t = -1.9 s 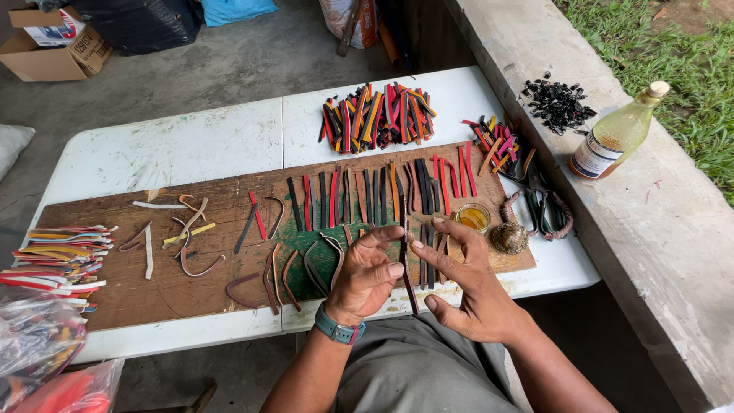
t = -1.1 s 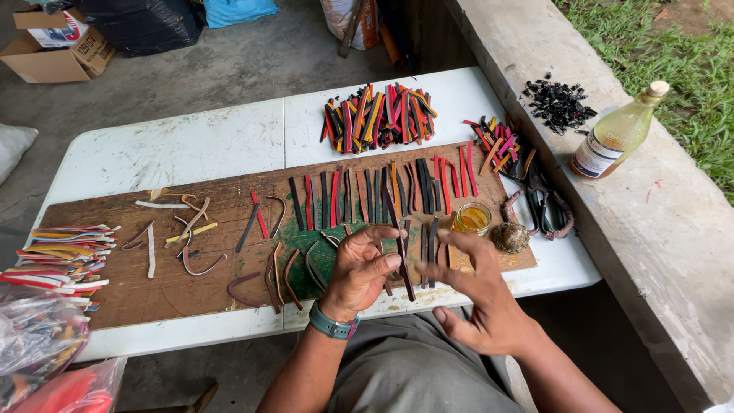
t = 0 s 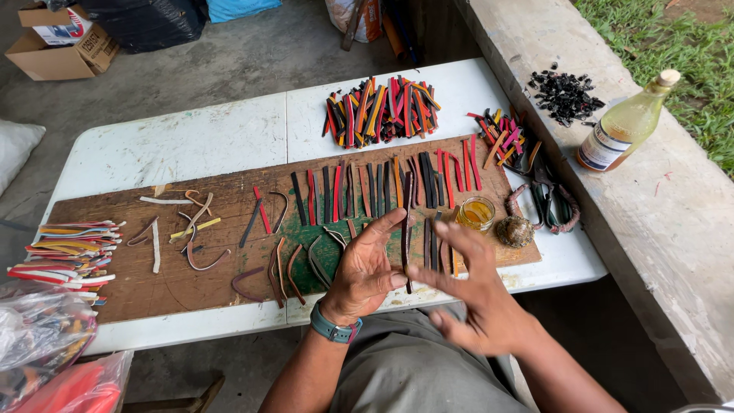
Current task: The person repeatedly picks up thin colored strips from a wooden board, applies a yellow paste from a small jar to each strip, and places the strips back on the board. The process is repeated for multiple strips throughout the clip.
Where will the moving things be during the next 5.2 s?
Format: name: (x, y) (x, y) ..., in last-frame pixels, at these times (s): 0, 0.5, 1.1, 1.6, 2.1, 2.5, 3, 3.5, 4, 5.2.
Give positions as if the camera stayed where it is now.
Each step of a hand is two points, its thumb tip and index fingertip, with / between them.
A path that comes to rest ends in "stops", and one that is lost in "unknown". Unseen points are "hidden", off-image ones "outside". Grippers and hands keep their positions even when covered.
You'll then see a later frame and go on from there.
long brown strip with white edge: (195, 266) (195, 266) (195, 266) (195, 266) (195, 266) (204, 263) (190, 240) (227, 230) (329, 235) (418, 257)
left hand: (402, 279)/(402, 215) (405, 264)/(404, 224) (412, 263)/(418, 230) (269, 240)/(261, 232) (168, 241)/(158, 245) (198, 248)/(207, 236) (214, 250)/(213, 244) (241, 245)/(235, 230) (335, 242)/(331, 221) (409, 264)/(416, 223)
right hand: (431, 318)/(411, 271) (518, 278)/(515, 241) (548, 269)/(549, 239) (516, 263)/(520, 242) (487, 261)/(492, 240) (482, 260)/(488, 240) (487, 261)/(490, 239) (484, 238)/(481, 221) (486, 240)/(473, 214) (454, 292)/(438, 232)

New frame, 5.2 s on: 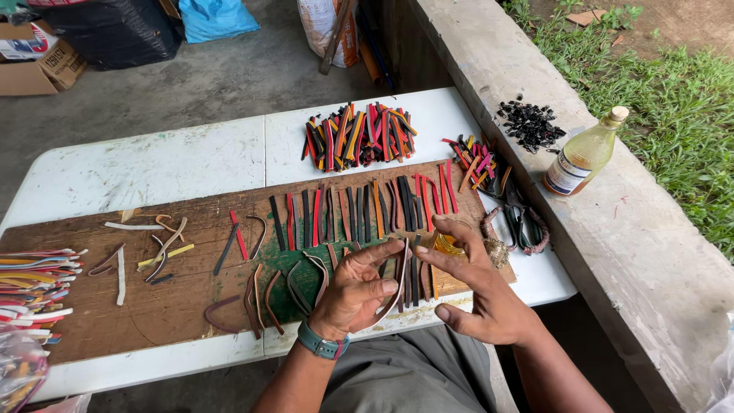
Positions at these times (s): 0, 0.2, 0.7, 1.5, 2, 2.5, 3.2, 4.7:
long brown strip with white edge: (401, 281) (404, 291) (398, 288) (399, 267) (398, 261) (393, 258) (396, 254) (381, 253)
left hand: (392, 287)/(398, 246) (395, 290)/(403, 250) (390, 283)/(398, 242) (390, 279)/(394, 250) (391, 280)/(391, 240) (387, 283)/(384, 233) (388, 285)/(389, 232) (380, 279)/(374, 245)
right hand: (437, 315)/(420, 255) (434, 299)/(421, 239) (429, 316)/(408, 275) (426, 324)/(410, 274) (464, 256)/(463, 233) (465, 255)/(462, 234) (425, 326)/(406, 283) (444, 261)/(455, 235)

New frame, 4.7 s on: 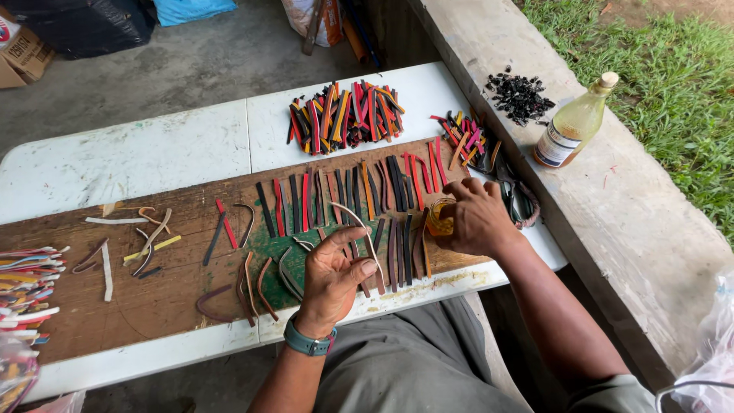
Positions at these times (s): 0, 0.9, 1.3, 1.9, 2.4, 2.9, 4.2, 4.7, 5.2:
long brown strip with white edge: (369, 241) (386, 238) (384, 239) (379, 240) (373, 233) (380, 240) (349, 262) (357, 266) (357, 269)
left hand: (371, 268)/(364, 234) (384, 276)/(382, 222) (382, 276)/(379, 223) (379, 270)/(375, 217) (378, 272)/(364, 211) (380, 285)/(375, 217) (344, 271)/(337, 228) (357, 281)/(359, 239) (355, 280)/(356, 237)
right hand: (436, 246)/(446, 220) (427, 304)/(399, 255) (415, 306)/(392, 254) (424, 314)/(390, 264) (414, 314)/(395, 275) (406, 297)/(388, 256) (365, 293)/(365, 222) (386, 287)/(390, 222) (374, 288)/(381, 220)

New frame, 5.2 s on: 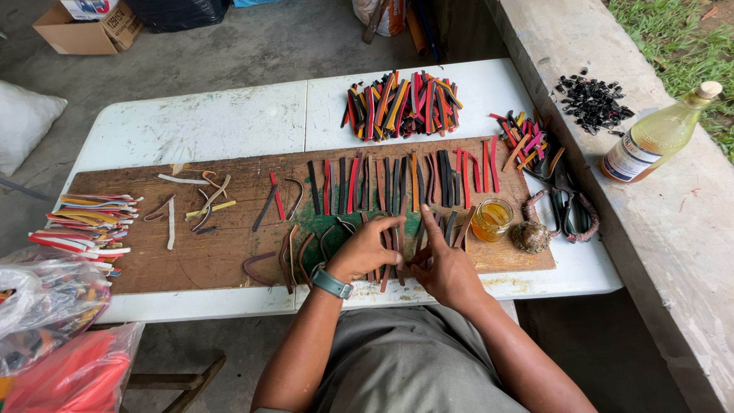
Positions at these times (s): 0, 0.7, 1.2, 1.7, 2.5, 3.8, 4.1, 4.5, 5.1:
long brown strip with white edge: (400, 250) (411, 236) stops
black strip: (265, 208) (265, 208) (265, 208) (273, 193) (333, 197) (411, 226) (439, 242) (445, 235) (383, 250)
left hand: (398, 260)/(403, 219) (390, 238)/(387, 216) (244, 201)/(241, 194) (282, 205)/(271, 193) (336, 210)/(336, 199) (403, 234)/(404, 199) (430, 255)/(437, 215) (441, 247)/(440, 205) (384, 254)/(373, 217)
right hand: (416, 271)/(431, 205) (442, 266)/(452, 212) (458, 262)/(469, 212) (460, 259)/(468, 213) (502, 234)/(502, 218) (512, 253)/(509, 226) (478, 280)/(476, 219) (495, 256)/(505, 200) (511, 249)/(532, 205)

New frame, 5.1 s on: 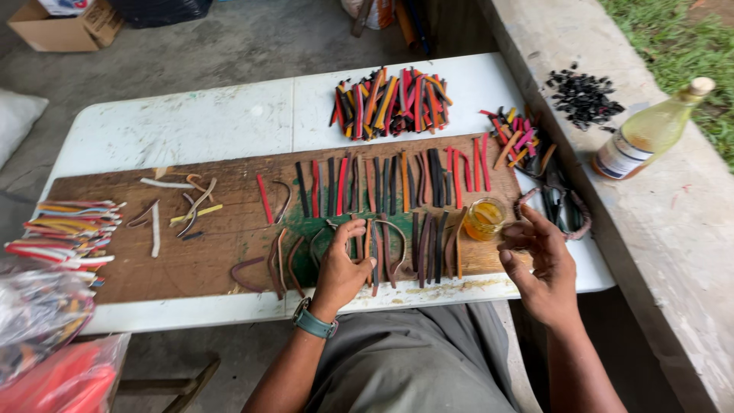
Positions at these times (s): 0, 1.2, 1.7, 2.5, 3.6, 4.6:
long tan strip: (201, 200) (201, 200) (201, 200) (233, 195) (238, 207) (382, 259)
flat white strip: (156, 229) (156, 229) (156, 229) (218, 213) hidden (191, 240)
yellow strip: (196, 213) (196, 213) (196, 213) (240, 221) (217, 248) (217, 248)
bent brown strip: (141, 216) (141, 216) (141, 216) (221, 205) hidden (203, 216)
curved dark strip with white edge: (193, 216) (193, 216) (193, 216) (245, 215) hidden (217, 246)
hooked light brown strip: (194, 182) (194, 182) (194, 182) (249, 199) hidden (227, 218)
left hand: (374, 258)/(363, 220) (411, 228)/(410, 215) (181, 219)/(174, 213) (227, 186)/(216, 174) (238, 207)/(234, 192) (376, 250)/(378, 212)
right hand: (505, 253)/(526, 209) (538, 156)/(564, 116) (508, 176)/(542, 137) (493, 212)/(509, 167) (480, 248)/(482, 215) (465, 282)/(450, 219)

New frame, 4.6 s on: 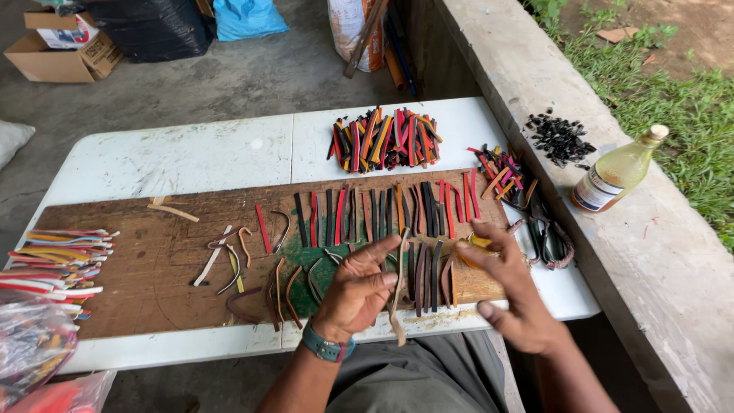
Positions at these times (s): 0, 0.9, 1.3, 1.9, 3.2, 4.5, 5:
long tan strip: (398, 287) (406, 300) (403, 299) (396, 281) (405, 268) (405, 257) (404, 257)
left hand: (389, 278)/(392, 241) (401, 290)/(407, 250) (399, 288)/(407, 250) (386, 293)/(388, 251) (397, 282)/(399, 256) (402, 284)/(398, 239) (405, 292)/(393, 230)
right hand: (480, 308)/(462, 248) (434, 323)/(421, 279) (426, 329)/(417, 287) (489, 269)/(487, 252) (436, 319)/(421, 284) (448, 336)/(415, 283) (447, 340)/(424, 295)

